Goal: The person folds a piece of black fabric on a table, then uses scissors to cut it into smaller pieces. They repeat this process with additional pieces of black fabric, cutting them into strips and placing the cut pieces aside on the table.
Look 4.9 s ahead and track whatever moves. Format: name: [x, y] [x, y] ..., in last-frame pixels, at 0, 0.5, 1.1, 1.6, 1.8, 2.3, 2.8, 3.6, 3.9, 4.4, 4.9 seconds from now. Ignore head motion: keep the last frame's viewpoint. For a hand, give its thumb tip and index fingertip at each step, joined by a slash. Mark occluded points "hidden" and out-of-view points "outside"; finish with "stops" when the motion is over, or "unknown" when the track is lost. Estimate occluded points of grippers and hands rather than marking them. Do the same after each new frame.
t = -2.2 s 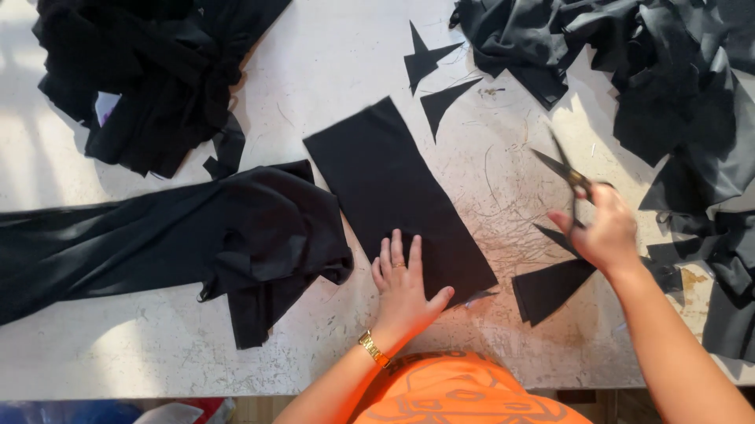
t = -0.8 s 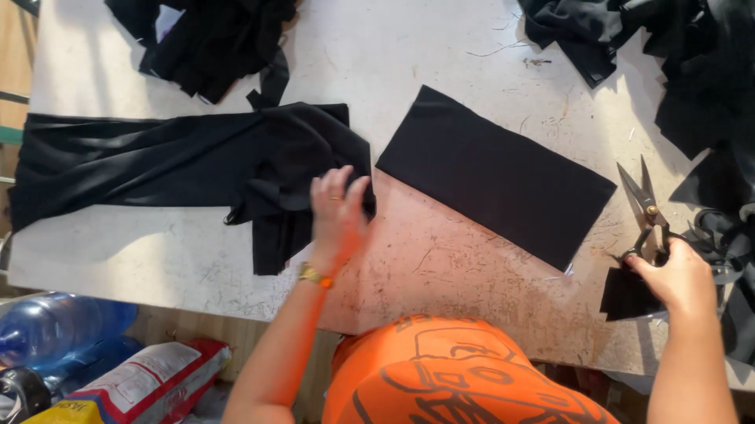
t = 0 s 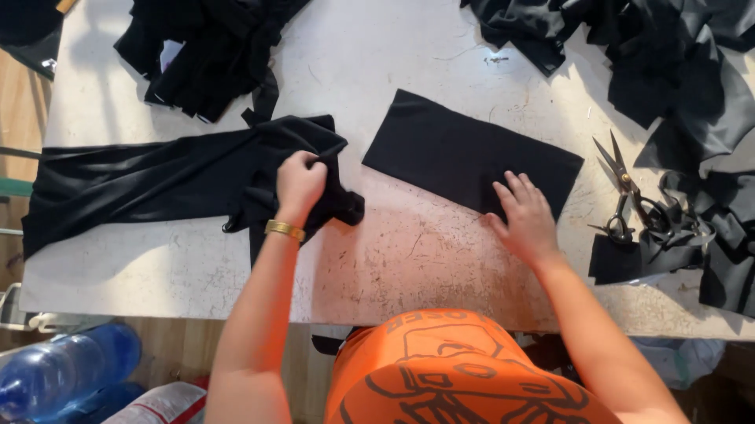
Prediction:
rectangular black fabric piece: [472, 159] [473, 163] [405, 1] [408, 16] stops
black fabric piece with curved edge: [301, 179] [294, 187] [298, 172] [290, 182] [297, 180] [310, 181] [301, 184] [414, 161] [471, 203] [524, 191] [433, 202]
left hand: [319, 165]/[320, 159] [435, 194]/[431, 166] [348, 136]/[329, 108] [343, 173]/[334, 170] [314, 130]/[304, 116] [318, 126]/[320, 120] [287, 169]/[266, 167] [373, 242]/[353, 225] [481, 191]/[486, 135] [464, 177]/[462, 162] [390, 87]/[392, 99]
right hand: [488, 216]/[496, 183] [523, 219]/[539, 197] [390, 85]/[402, 54] [405, 168]/[396, 127] [427, 200]/[419, 161] [436, 206]/[432, 178] [396, 218]/[388, 188] [464, 114]/[472, 117] [490, 169]/[498, 166] [648, 116]/[625, 104] [576, 241]/[541, 224]

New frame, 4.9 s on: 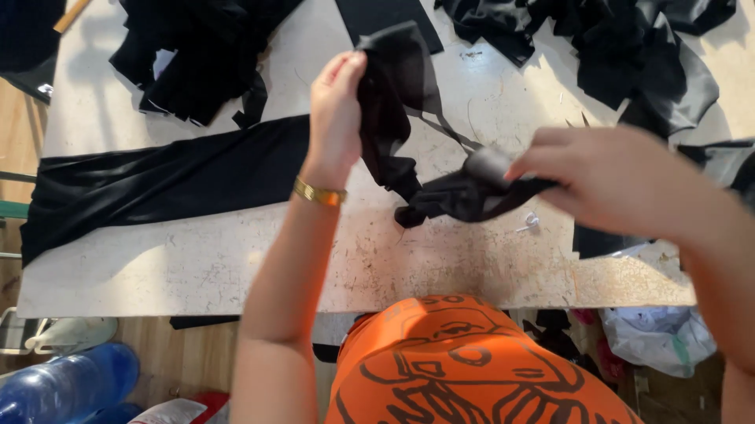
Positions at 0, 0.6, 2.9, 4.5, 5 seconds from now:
black fabric piece with curved edge: [413, 165] [447, 196] [578, 88] [466, 86] [468, 84]
left hand: [365, 60]/[369, 71] [429, 135]/[437, 128] [503, 152]/[479, 124] [301, 81]/[289, 73] [300, 73]/[316, 35]
right hand: [546, 188]/[514, 176] [468, 161]/[456, 165] unknown

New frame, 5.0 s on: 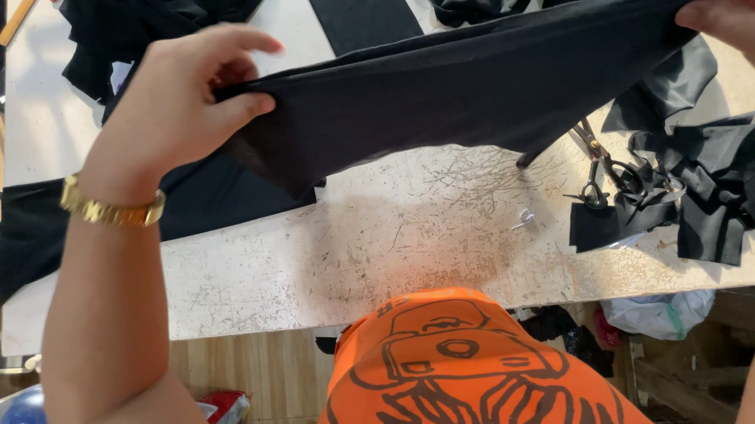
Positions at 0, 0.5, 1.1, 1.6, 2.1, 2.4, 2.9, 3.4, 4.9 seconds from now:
black tailor's scissors: [596, 150] [596, 150] [596, 150] [596, 150] [599, 155] [608, 156] [576, 293] [531, 267] [471, 216]
black fabric piece with curved edge: [454, 100] [503, 55] [394, 178] [390, 170] [394, 175] [388, 174] [388, 174] [395, 179] [383, 178]
left hand: [265, 101]/[278, 56] [303, 25]/[314, 27] [386, 178]/[358, 143] [441, 232]/[412, 184] [446, 251]/[414, 200] [450, 249]/[418, 198] [451, 251]/[416, 202] [452, 261]/[416, 209] [450, 265]/[414, 210]

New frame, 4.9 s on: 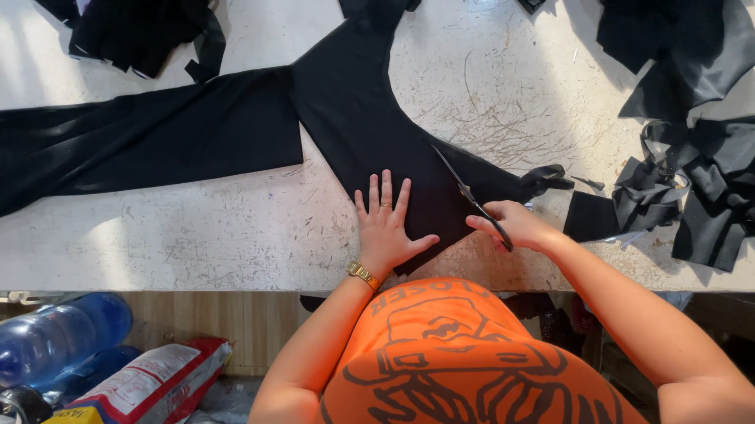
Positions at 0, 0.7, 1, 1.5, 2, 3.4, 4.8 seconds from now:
black tailor's scissors: [467, 193] [451, 170] [461, 164] [415, 136] [394, 99] [516, 57] [581, 108]
black fabric piece with curved edge: [377, 141] [373, 144] [371, 155] [382, 163] [371, 146] [380, 145] [422, 137]
left hand: [439, 241]/[408, 179] [439, 242]/[407, 181] [442, 255]/[409, 194] [401, 148]/[352, 90] [399, 145]/[349, 85] [401, 104]/[365, 44] [439, 187]/[427, 151]
right hand: [466, 222]/[484, 233] [447, 195]/[468, 207] [458, 185]/[476, 202] [412, 159]/[436, 175] [394, 123]/[419, 142] [505, 96]/[532, 103] [457, 225]/[469, 212]

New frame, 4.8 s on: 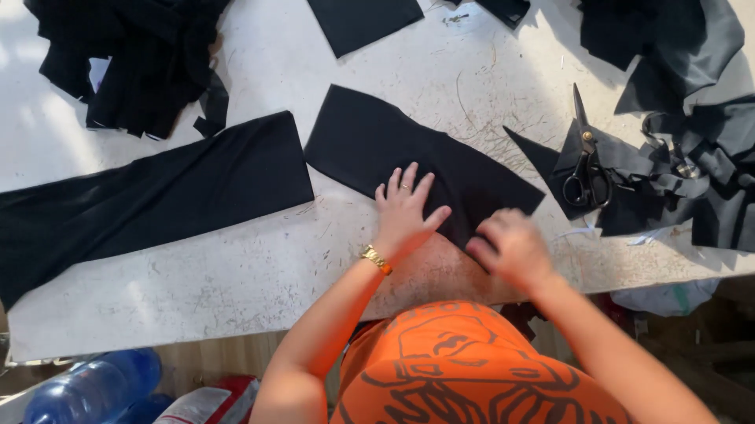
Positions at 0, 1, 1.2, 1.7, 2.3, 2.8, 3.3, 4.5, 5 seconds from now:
black fabric piece with curved edge: [425, 167] outside outside [342, 3] [330, 19] stops
black fabric piece with curved edge: outside outside outside outside outside outside [522, 67] [432, 231] [453, 224]
right hand: [470, 244]/[480, 229] outside outside [359, 71]/[362, 45] outside outside [580, 22]/outside [457, 239]/[450, 230] [486, 257]/[488, 209]

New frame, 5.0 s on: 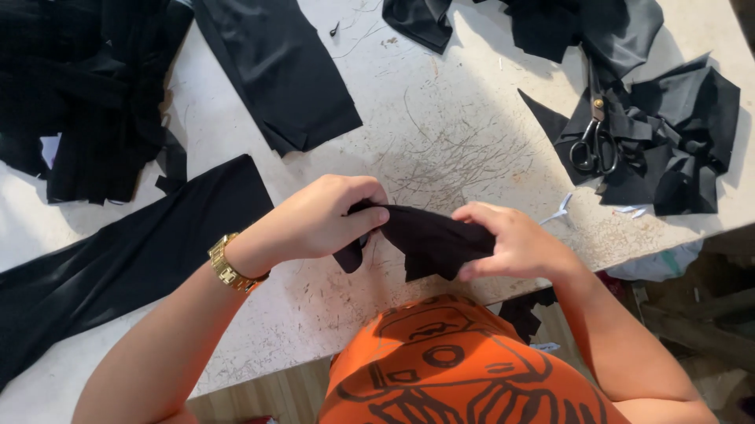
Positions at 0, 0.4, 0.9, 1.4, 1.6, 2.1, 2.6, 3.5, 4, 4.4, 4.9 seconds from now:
black tailor's scissors: [597, 111] [597, 111] [597, 111] [597, 111] [597, 111] [597, 111] [597, 111] [597, 111] [597, 114] [598, 115] [575, 230]
black fabric piece with curved edge: [425, 241] [405, 267] [385, 312] [356, 325] [333, 347] [344, 365] [383, 336] [466, 152] [463, 168] [448, 192] [466, 176]
left hand: [384, 211]/[381, 217] [415, 237]/[403, 235] [393, 257]/[389, 256] [366, 267]/[345, 270] [307, 259]/[299, 262] [302, 276]/[266, 280] [263, 302]/[272, 292] [360, 115]/[381, 113] [461, 227]/[433, 173] [455, 242]/[428, 185] [474, 258]/[456, 202]
right hand: [457, 274]/[452, 225] [425, 251]/[435, 236] [410, 246]/[414, 232] [402, 232]/[402, 226] [476, 257]/[475, 252] [577, 232]/[561, 223] [614, 218]/[592, 203] [461, 274]/[464, 257] [586, 159]/[601, 152] [591, 150]/[600, 142] [569, 288]/[570, 271]

